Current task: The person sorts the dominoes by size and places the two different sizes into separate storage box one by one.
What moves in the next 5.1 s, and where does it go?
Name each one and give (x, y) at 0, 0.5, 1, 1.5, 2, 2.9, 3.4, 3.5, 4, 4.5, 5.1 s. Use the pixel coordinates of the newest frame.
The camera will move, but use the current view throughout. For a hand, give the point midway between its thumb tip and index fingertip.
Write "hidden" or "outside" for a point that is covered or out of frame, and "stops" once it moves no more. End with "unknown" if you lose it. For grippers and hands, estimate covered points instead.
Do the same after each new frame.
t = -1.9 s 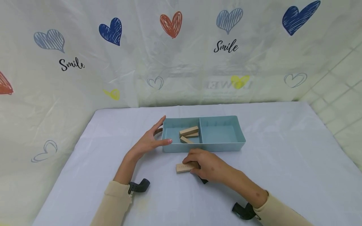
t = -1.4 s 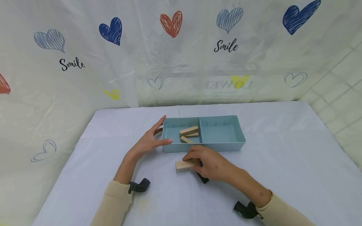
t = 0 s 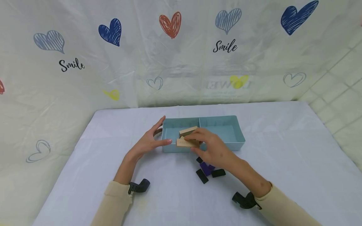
light wooden block: (187, 143) (189, 137) (190, 135) (190, 133) (190, 138) stops
right hand: (193, 146) (195, 140) (195, 137) (194, 135) (195, 131) (200, 137) (204, 142) (205, 143) (210, 146) (215, 151) (221, 160)

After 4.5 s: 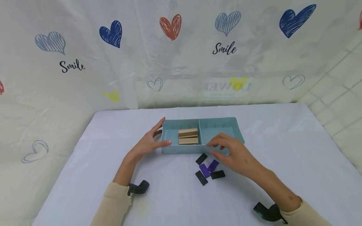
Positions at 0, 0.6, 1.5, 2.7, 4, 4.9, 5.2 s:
black domino: (218, 175) (218, 175) (217, 174) (218, 170) (220, 150) (220, 137) (218, 136)
right hand: (214, 152) (220, 161) (225, 174) (224, 174) (226, 154) (226, 141) (225, 139)

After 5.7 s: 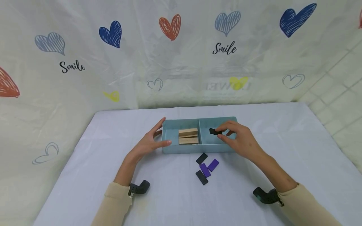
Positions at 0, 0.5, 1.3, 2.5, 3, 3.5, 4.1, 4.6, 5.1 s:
black domino: (215, 132) (213, 128) (210, 137) stops
right hand: (222, 135) (220, 131) (220, 133) (218, 145) (219, 147) (219, 150) (218, 157) (218, 160) (219, 164)

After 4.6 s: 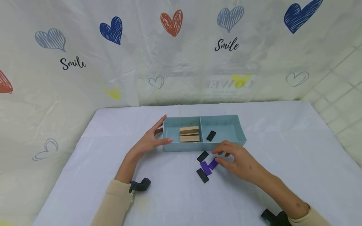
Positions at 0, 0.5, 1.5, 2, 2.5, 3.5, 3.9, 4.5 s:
purple domino: (213, 164) (213, 164) (215, 167) (214, 165) (214, 160) (217, 146) (219, 138) (220, 132)
right hand: (219, 158) (220, 162) (219, 170) (219, 168) (218, 163) (221, 148) (224, 142) (225, 134)

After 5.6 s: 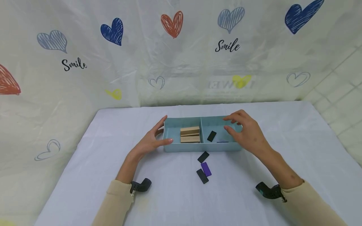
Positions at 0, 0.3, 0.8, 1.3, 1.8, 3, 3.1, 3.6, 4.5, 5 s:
right hand: (230, 125) (229, 127) (228, 134) (225, 143) (221, 151) (212, 174) (211, 176) (210, 179) (210, 178) (211, 174)

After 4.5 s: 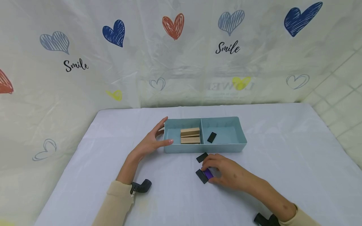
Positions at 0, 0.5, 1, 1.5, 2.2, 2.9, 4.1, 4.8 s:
purple domino: (208, 174) (209, 169) (209, 162) (213, 149) (218, 139) (220, 133) (216, 141) (216, 141)
right hand: (211, 179) (211, 174) (211, 166) (216, 154) (220, 143) (223, 136) (217, 148) (213, 157)

